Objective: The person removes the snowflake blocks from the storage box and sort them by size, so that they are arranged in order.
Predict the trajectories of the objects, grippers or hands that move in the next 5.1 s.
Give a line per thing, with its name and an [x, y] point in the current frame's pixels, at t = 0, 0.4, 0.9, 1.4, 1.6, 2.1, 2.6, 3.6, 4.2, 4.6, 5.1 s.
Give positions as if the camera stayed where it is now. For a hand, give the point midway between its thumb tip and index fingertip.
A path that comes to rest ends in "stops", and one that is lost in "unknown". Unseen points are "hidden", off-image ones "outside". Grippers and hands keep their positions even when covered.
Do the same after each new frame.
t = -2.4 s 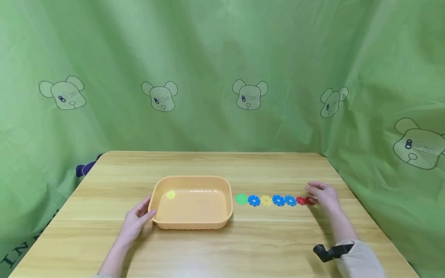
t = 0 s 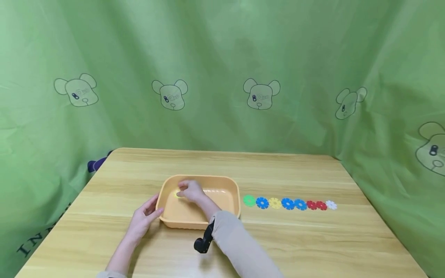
light yellow snowflake block: [178, 194] [178, 198] [179, 202] [182, 201] [185, 201] [195, 197] [222, 193] [295, 196] [331, 202] [347, 203] [344, 205]
right hand: [189, 189] [189, 196] [191, 202] [196, 199] [198, 198] [208, 194] [233, 190] [307, 194] [343, 200] [359, 202] [356, 206]

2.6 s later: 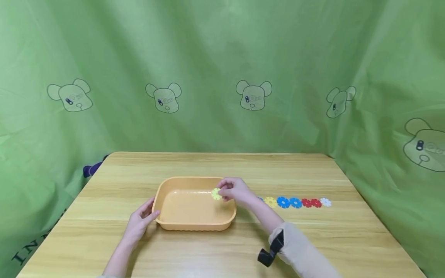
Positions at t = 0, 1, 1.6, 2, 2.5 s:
light yellow snowflake block: [217, 194] [290, 194] [325, 199] [340, 200] [338, 202]
right hand: [228, 190] [301, 192] [336, 197] [352, 198] [350, 202]

